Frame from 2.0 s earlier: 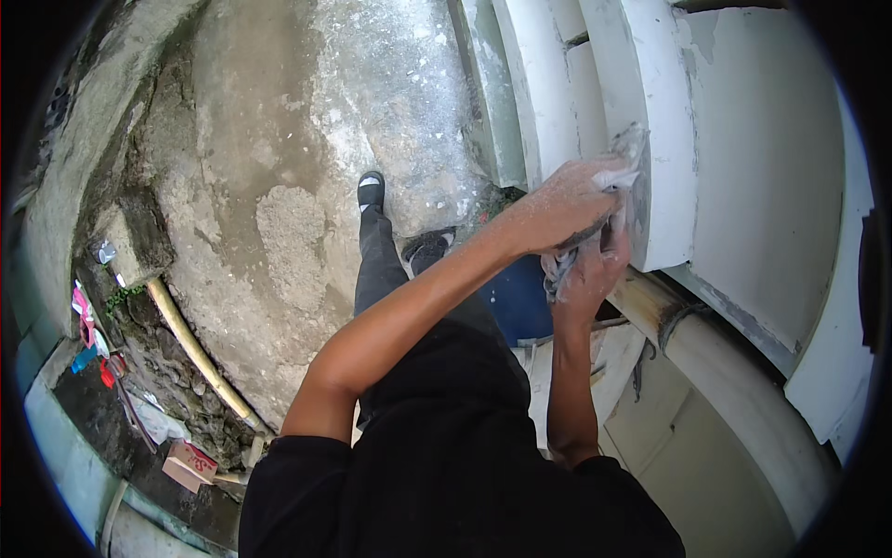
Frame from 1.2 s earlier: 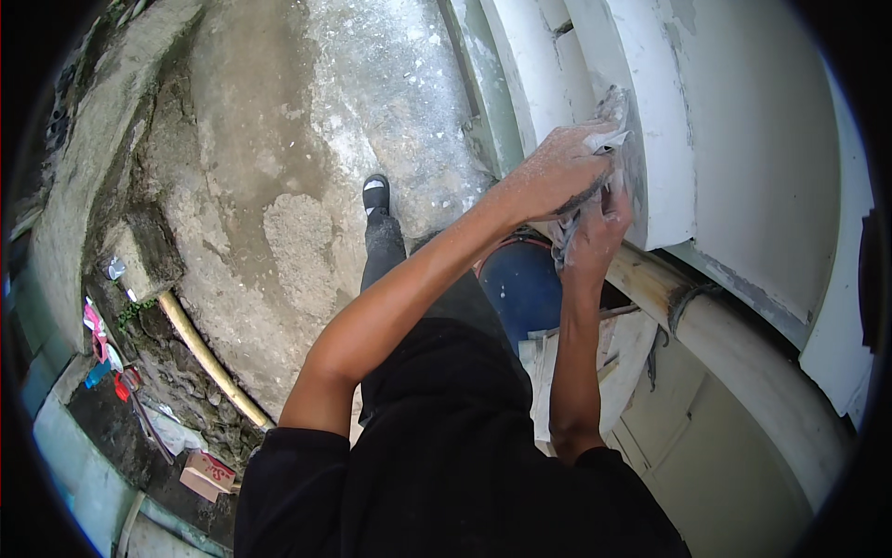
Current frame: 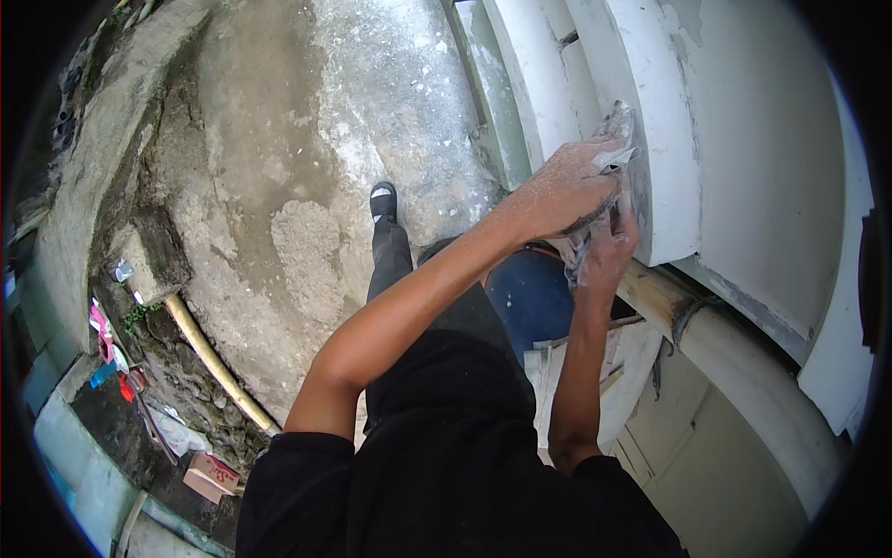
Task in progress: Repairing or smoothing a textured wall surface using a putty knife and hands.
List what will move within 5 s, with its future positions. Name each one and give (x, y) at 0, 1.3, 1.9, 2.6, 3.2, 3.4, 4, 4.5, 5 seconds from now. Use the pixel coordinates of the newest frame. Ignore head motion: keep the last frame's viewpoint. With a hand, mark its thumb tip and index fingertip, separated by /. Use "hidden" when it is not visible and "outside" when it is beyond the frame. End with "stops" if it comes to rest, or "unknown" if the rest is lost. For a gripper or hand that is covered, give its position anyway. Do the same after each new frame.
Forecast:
paint-stained putty knife with dark handle: (615, 179) (710, 273) (716, 276) (710, 167) (702, 126) (702, 135) (695, 129) (688, 123) (683, 108)
left hand: (616, 182)/(617, 148) (645, 147)/(610, 97) (614, 101)/(588, 58) (622, 112)/(583, 55) (614, 60)/(582, 2) (647, 94)/(591, 45) (587, 26)/outside (596, 108)/(560, 69) outside
right hand: (597, 198)/(601, 173) (679, 289)/(713, 260) (679, 300)/(711, 267) (686, 205)/(707, 183) (682, 166)/(695, 149) (684, 171)/(696, 151) (679, 168)/(694, 149) (675, 159)/(692, 130) (666, 153)/(687, 119)

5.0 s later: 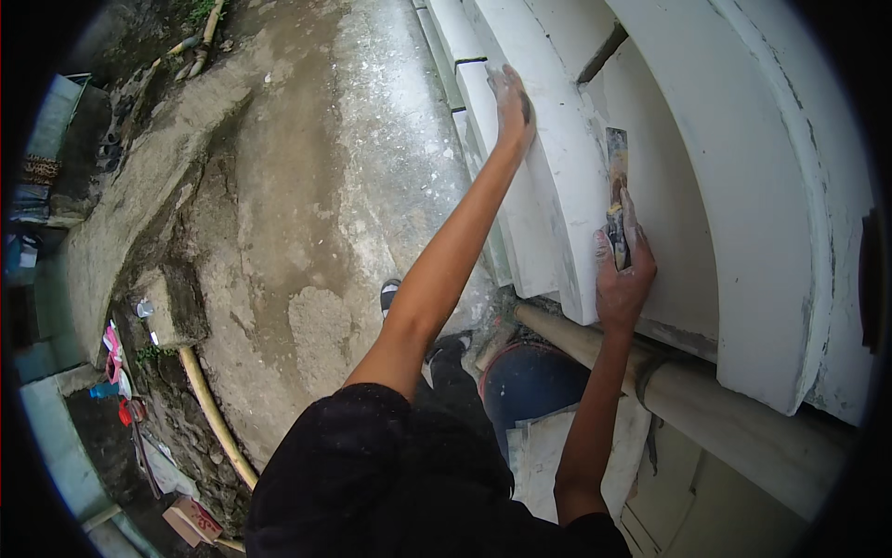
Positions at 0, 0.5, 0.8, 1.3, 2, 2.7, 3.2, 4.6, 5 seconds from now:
paint-stained putty knife with dark handle: (617, 199) (638, 221) (635, 215) (635, 219) (643, 218) (651, 220) (634, 207) (558, 270) (558, 266)
left hand: (531, 102)/(514, 67) (580, 173)/(553, 157) (572, 118)/(544, 104) (594, 200)/(555, 178) (562, 188)/(534, 173) (557, 140)/(558, 140) (503, 177)/(518, 192) (547, 266)/(562, 237) (545, 268)/(563, 236)
right hand: (605, 238)/(623, 208) (626, 257)/(640, 242) (621, 249)/(638, 224) (622, 256)/(640, 223) (626, 249)/(639, 233) (633, 250)/(644, 233) (622, 242)/(633, 229) (555, 281)/(554, 267) (554, 275)/(552, 261)

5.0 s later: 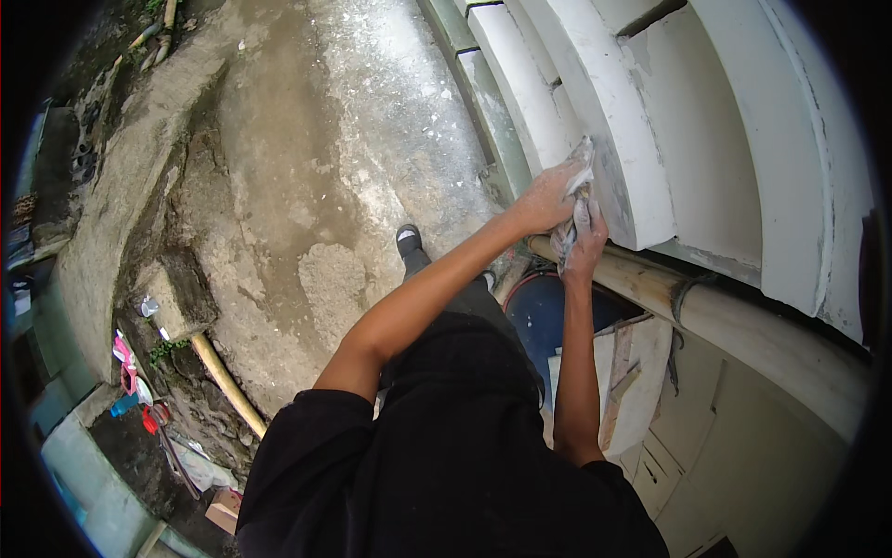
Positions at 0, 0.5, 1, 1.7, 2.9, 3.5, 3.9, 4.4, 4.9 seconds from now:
paint-stained putty knife with dark handle: (584, 193) (567, 132) (584, 196) (586, 204) (587, 181) (572, 136) (559, 107) (580, 183) (587, 199)
left hand: (572, 196)/(584, 163) (560, 142)/(574, 119) (569, 198)/(584, 162) (573, 210)/(590, 164) (579, 195)/(589, 152) (565, 152)/(575, 111) (556, 125)/(566, 89) (570, 189)/(581, 150) (569, 210)/(586, 168)
right hand: (582, 202)/(576, 188) (573, 150)/(565, 140) (580, 205)/(574, 197) (582, 215)/(575, 205) (587, 199)/(585, 182) (572, 157)/(567, 144) (562, 130)/(553, 122) (581, 197)/(580, 181) (583, 213)/(576, 200)

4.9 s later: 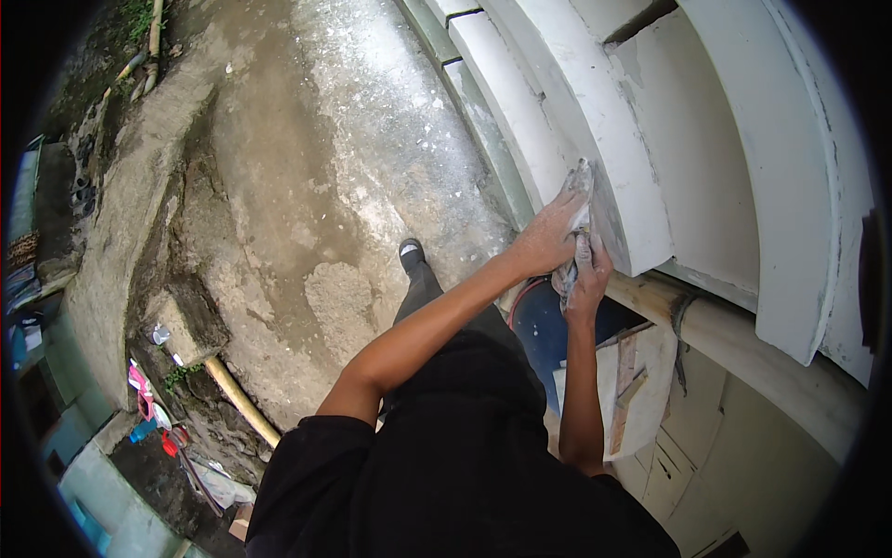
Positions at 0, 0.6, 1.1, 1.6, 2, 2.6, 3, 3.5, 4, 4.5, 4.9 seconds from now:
paint-stained putty knife with dark handle: (583, 223) (545, 116) (574, 202) (565, 185) (566, 189) (541, 127) (533, 89) (538, 93) (581, 208) (586, 215) (592, 229)
left hand: (564, 236)/(580, 190) (540, 136)/(552, 104) (564, 223)/(582, 178) (560, 202)/(578, 163) (556, 196)/(575, 150) (537, 157)/(555, 118) (529, 117)/(543, 97) (529, 116)/(545, 95) (565, 218)/(585, 173) (569, 221)/(586, 175) (577, 235)/(594, 188)
right hand: (578, 238)/(571, 224) (549, 145)/(541, 134) (573, 224)/(571, 204) (567, 207)/(563, 193) (567, 201)/(563, 188) (546, 154)/(541, 143) (538, 116)/(532, 108) (537, 114)/(527, 110) (573, 229)/(570, 215) (585, 229)/(580, 213) (589, 240)/(586, 220)

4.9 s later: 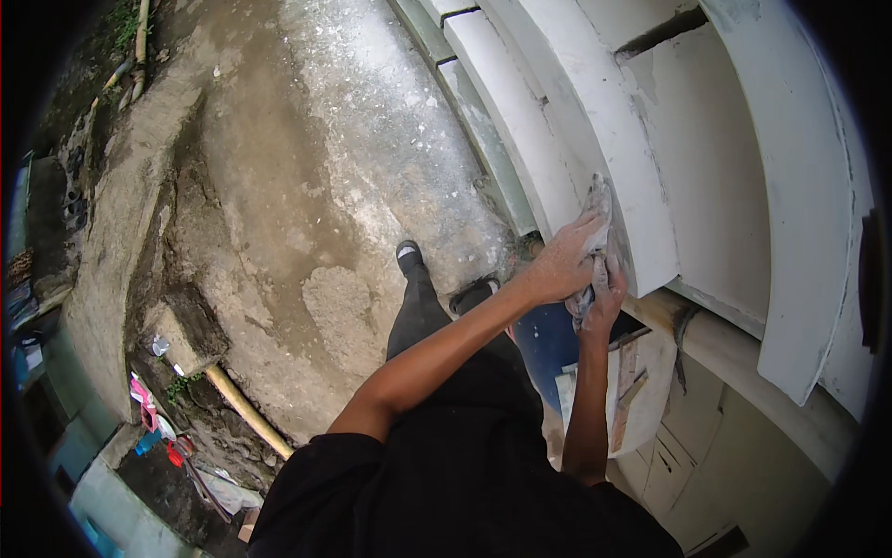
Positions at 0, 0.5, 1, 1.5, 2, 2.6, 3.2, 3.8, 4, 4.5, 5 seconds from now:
paint-stained putty knife with dark handle: (598, 243) (582, 199) (595, 235) (584, 190) (593, 227) (597, 205) (591, 205) (585, 208) (600, 257) (572, 196) (585, 192)
left hand: (583, 251)/(601, 201) (578, 223)/(595, 176) (580, 244)/(600, 198) (574, 211)/(589, 162) (583, 220)/(596, 163) (581, 226)/(594, 174) (581, 232)/(594, 180) (577, 224)/(589, 180) (587, 268)/(601, 217) (571, 210)/(581, 166) (537, 206)/(548, 153)
right hand: (595, 254)/(591, 231) (585, 229)/(581, 209) (595, 247)/(593, 222) (585, 223)/(586, 201) (585, 223)/(585, 203) (590, 238)/(586, 217) (593, 234)/(585, 217) (584, 229)/(576, 214) (594, 268)/(587, 251) (572, 211)/(562, 198) (581, 216)/(585, 189)

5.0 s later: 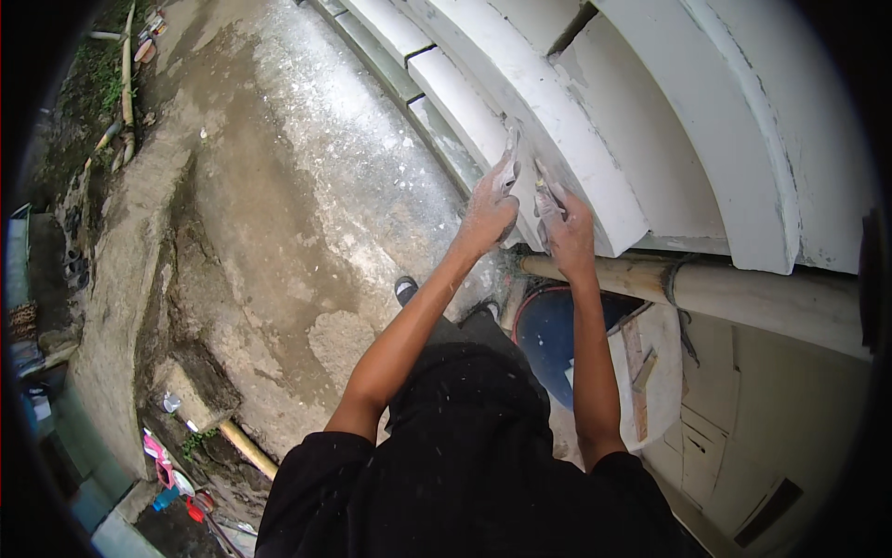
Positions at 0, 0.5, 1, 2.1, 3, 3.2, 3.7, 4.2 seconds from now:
paint-stained putty knife with dark handle: (548, 181) (560, 133) (571, 156) (568, 142) (551, 123) (547, 114) (568, 154) (561, 131)
left hand: (510, 202)/(511, 157) (481, 227)/(498, 189) (544, 176)/(570, 131) (540, 155)/(557, 118) (523, 150)/(539, 113) (526, 141)/(544, 108) (538, 162)/(558, 129) (533, 152)/(552, 121)
right hand: (548, 201)/(548, 180) (568, 166)/(570, 156) (584, 181)/(582, 160) (582, 168)/(586, 159) (572, 154)/(572, 145) (568, 147)/(568, 138) (581, 176)/(576, 157) (584, 170)/(577, 154)

